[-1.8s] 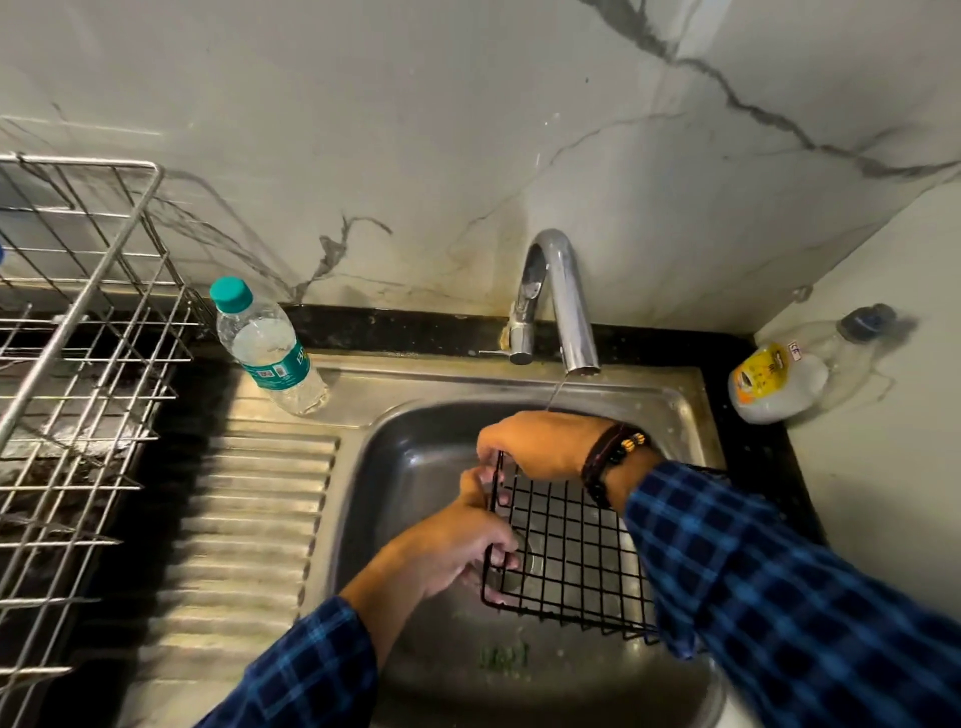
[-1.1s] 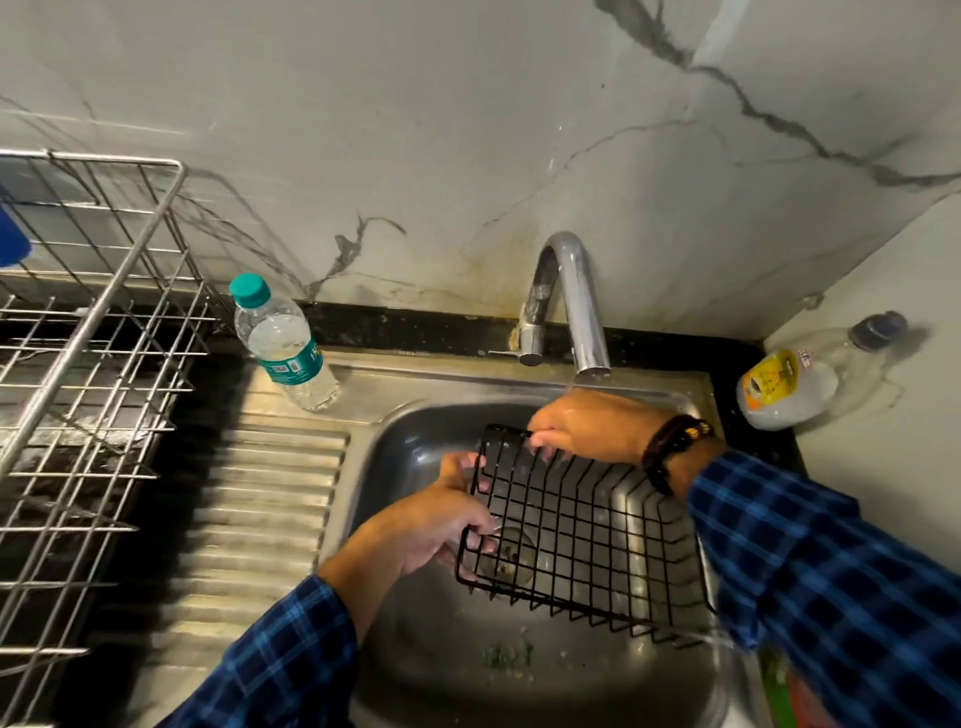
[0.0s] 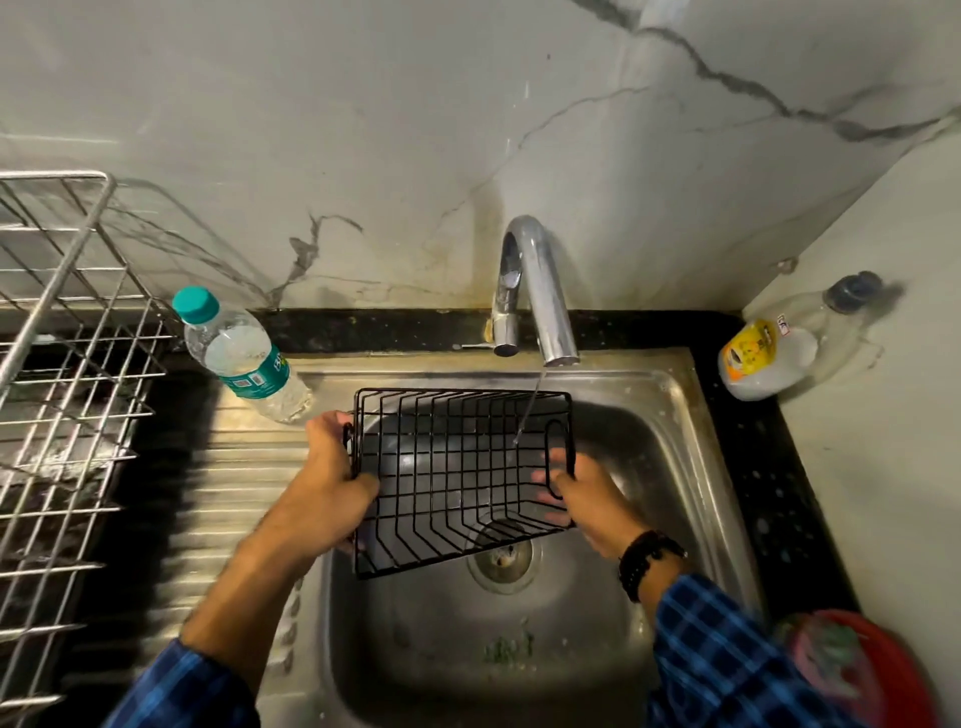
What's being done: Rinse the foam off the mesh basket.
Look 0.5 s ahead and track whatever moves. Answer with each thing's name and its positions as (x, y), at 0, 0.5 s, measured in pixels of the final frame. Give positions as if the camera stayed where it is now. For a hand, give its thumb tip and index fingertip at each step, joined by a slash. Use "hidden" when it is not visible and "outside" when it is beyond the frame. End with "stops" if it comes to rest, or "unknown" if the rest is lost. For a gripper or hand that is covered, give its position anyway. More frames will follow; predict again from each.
black wire mesh basket: (459, 474) (498, 466)
left hand: (371, 475)/(362, 427) (393, 480)/(392, 440)
right hand: (554, 472)/(540, 458) (673, 425)/(592, 429)

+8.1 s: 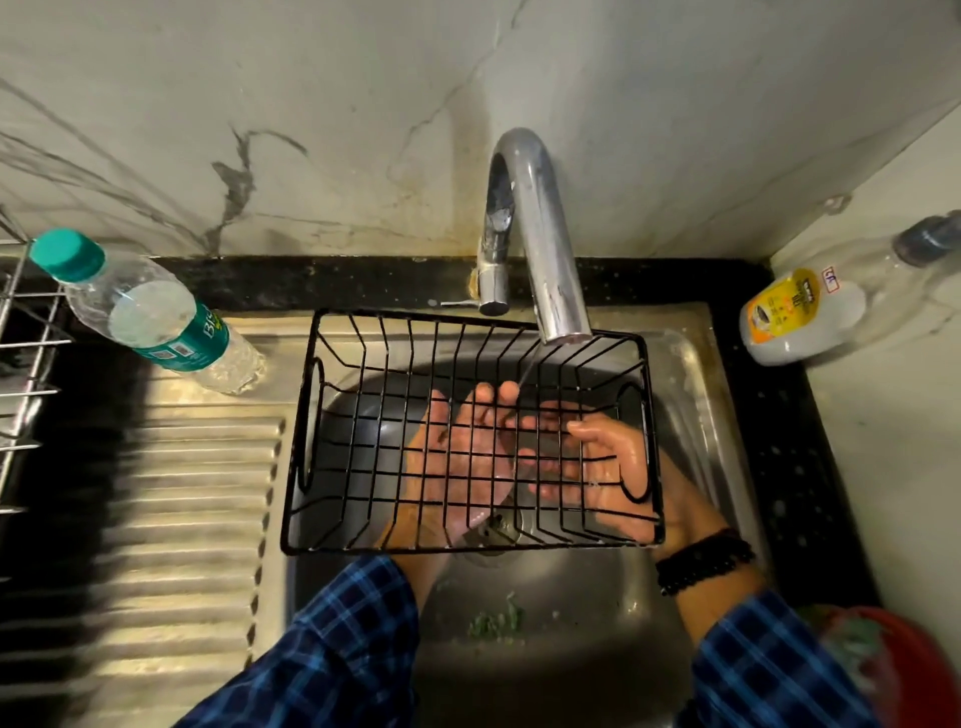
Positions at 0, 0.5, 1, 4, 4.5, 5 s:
black wire mesh basket: (475, 440) (472, 399) (469, 362) (579, 471) (584, 498) (550, 528)

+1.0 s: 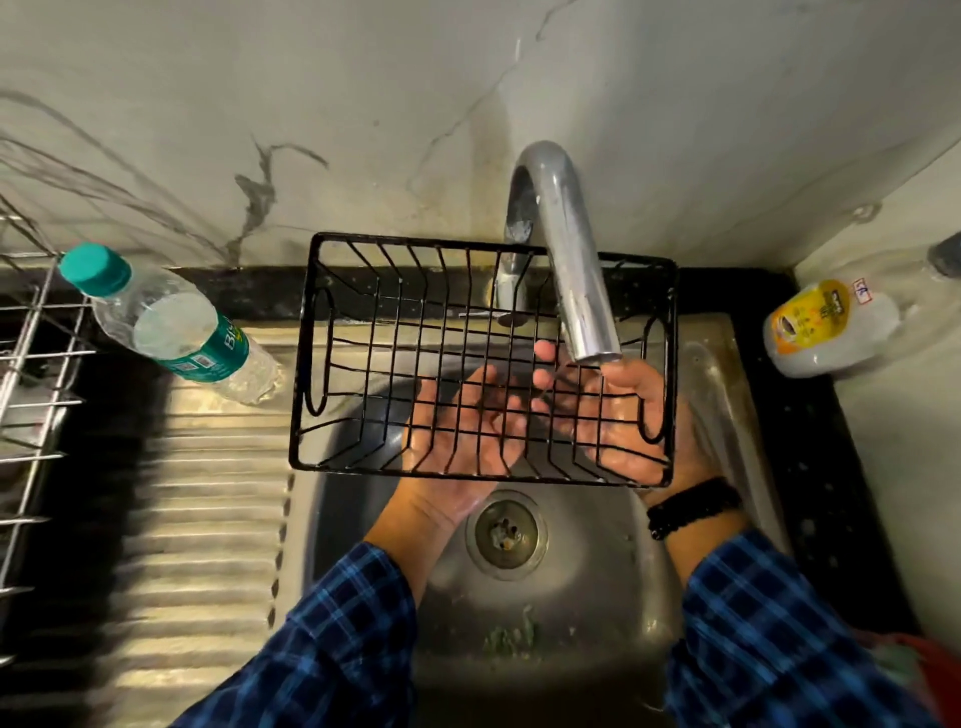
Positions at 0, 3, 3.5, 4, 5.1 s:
black wire mesh basket: (486, 372) (599, 484) (606, 515) (570, 544) (563, 572)
left hand: (488, 448)/(481, 411) (525, 395)/(544, 412) (501, 431)/(525, 462) (494, 408)/(487, 362) (497, 423)/(543, 375)
right hand: (592, 367)/(545, 342) (675, 341)/(627, 340) (707, 497)/(689, 446) (640, 498)/(657, 434) (581, 461)/(557, 434)

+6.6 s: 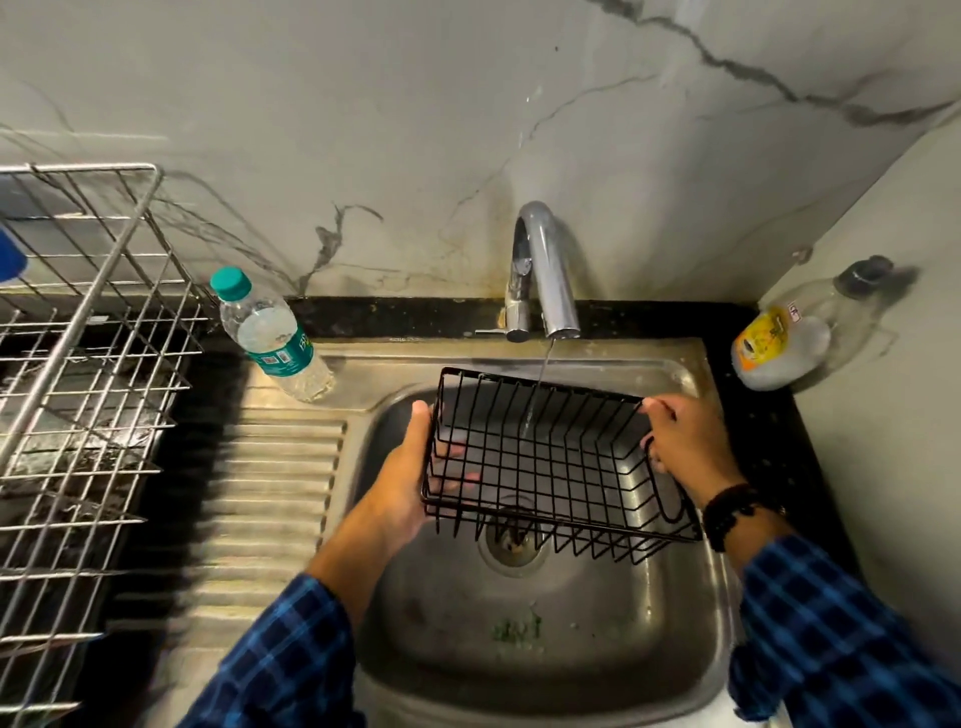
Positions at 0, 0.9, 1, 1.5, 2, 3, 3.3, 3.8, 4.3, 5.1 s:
black wire mesh basket: (553, 473) (552, 476) (550, 477) (563, 458) (551, 444) (519, 445) (532, 475) (556, 427) (550, 433) (555, 443)
left hand: (420, 401)/(469, 430) (550, 420)/(531, 396) (533, 416)/(519, 400) (528, 366)/(508, 384) (490, 406)/(503, 396) (515, 431)/(545, 375) (518, 482)/(569, 400) (458, 394)/(490, 423) (482, 390)/(499, 434) (562, 432)/(547, 431)
right hand: (655, 399)/(639, 414) (553, 367)/(532, 389) (561, 371)/(546, 382) (590, 392)/(569, 411) (633, 376)/(613, 405) (589, 380)/(594, 367) (596, 402)/(610, 396) (627, 406)/(646, 399) (638, 397)/(654, 393) (572, 342)/(572, 392)

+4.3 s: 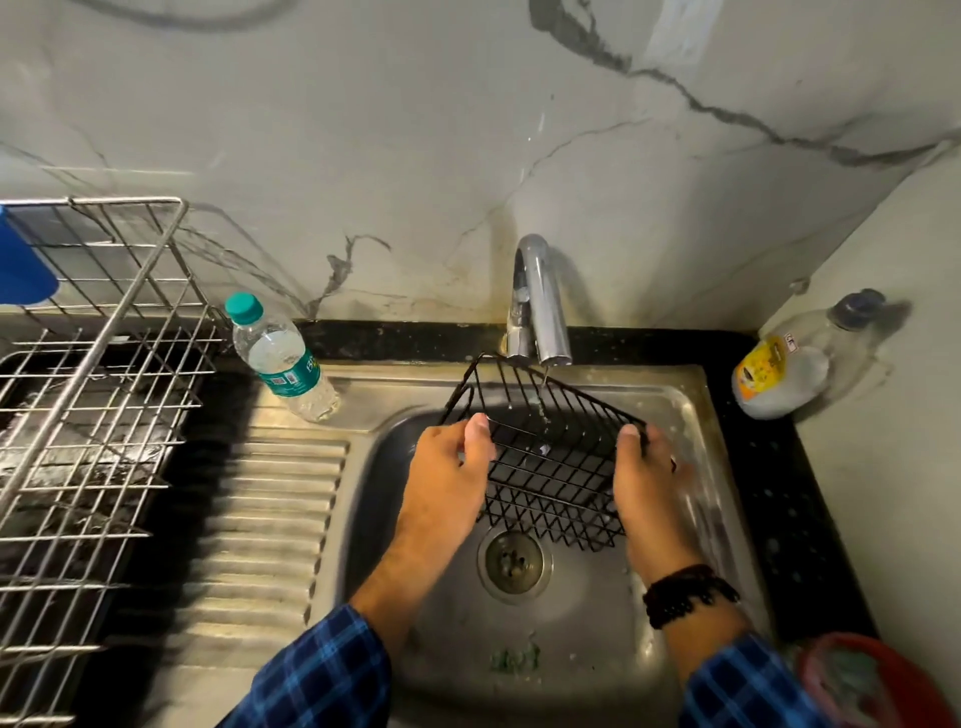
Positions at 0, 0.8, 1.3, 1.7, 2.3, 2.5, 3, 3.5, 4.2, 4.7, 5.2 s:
black wire mesh basket: (547, 458) (550, 468) (529, 475) (524, 487) (515, 491) (522, 485) (529, 469) (516, 467) (511, 470) (532, 468) (532, 463)
left hand: (479, 414)/(496, 457) (555, 457)/(542, 456) (523, 396)/(507, 421) (495, 376)/(516, 424) (484, 402)/(467, 440) (525, 388)/(502, 415) (449, 390)/(464, 428) (490, 373)/(488, 425) (485, 365)/(495, 413) (490, 379)/(466, 425) (452, 369)/(468, 417)
right hand: (634, 424)/(652, 419) (568, 369)/(569, 417) (563, 392)/(562, 429) (531, 385)/(533, 424) (574, 391)/(584, 435) (520, 398)/(525, 430) (600, 382)/(610, 441) (520, 377)/(521, 395) (500, 396)/(517, 435) (584, 378)/(581, 423) (572, 397)/(585, 444)

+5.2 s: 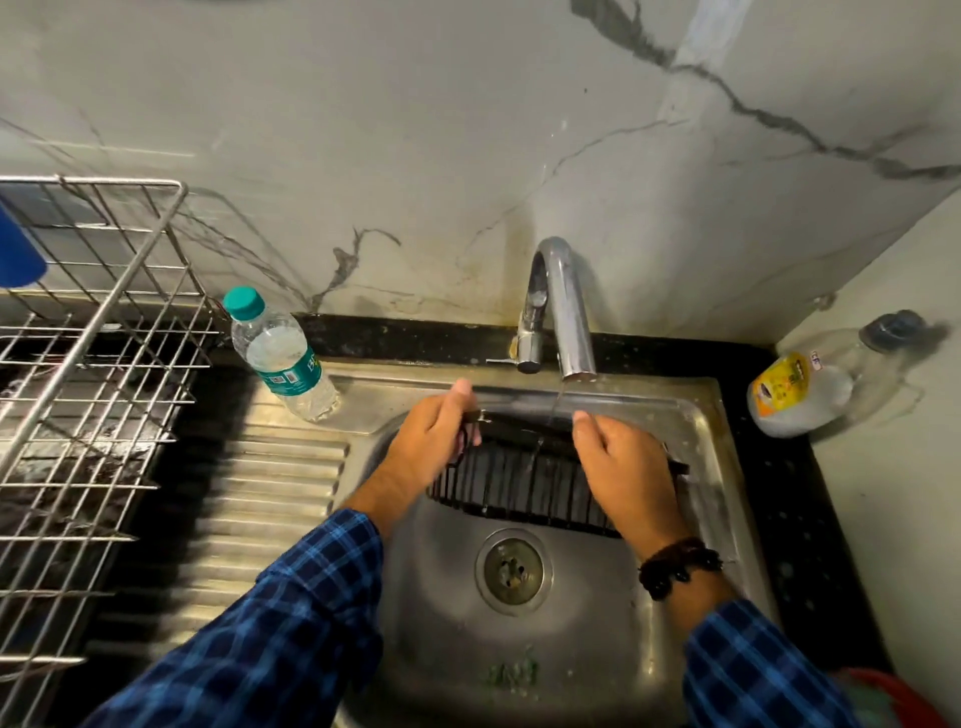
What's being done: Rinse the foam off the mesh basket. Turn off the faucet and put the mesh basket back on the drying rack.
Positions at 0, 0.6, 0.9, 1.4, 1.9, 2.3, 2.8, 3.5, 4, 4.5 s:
black wire mesh basket: (544, 477) (550, 497) (561, 509) (512, 438) (517, 460) (538, 471) (544, 467) (559, 480) (578, 605) (580, 622)
left hand: (463, 375)/(477, 426) (453, 393)/(463, 406) (441, 430)/(453, 435) (401, 462)/(393, 463) (385, 459)/(418, 475) (383, 427)/(434, 464) (407, 389)/(434, 409) (446, 448)/(452, 444) (439, 454)/(434, 469) (495, 379)/(492, 358)
right hand: (587, 409)/(600, 460) (574, 373)/(568, 345) (541, 455)/(571, 394) (558, 524)/(592, 428) (610, 458)/(599, 461) (619, 485)/(619, 462) (633, 449)/(623, 439) (671, 456)/(662, 472) (691, 560)/(689, 571) (685, 606)/(693, 623)

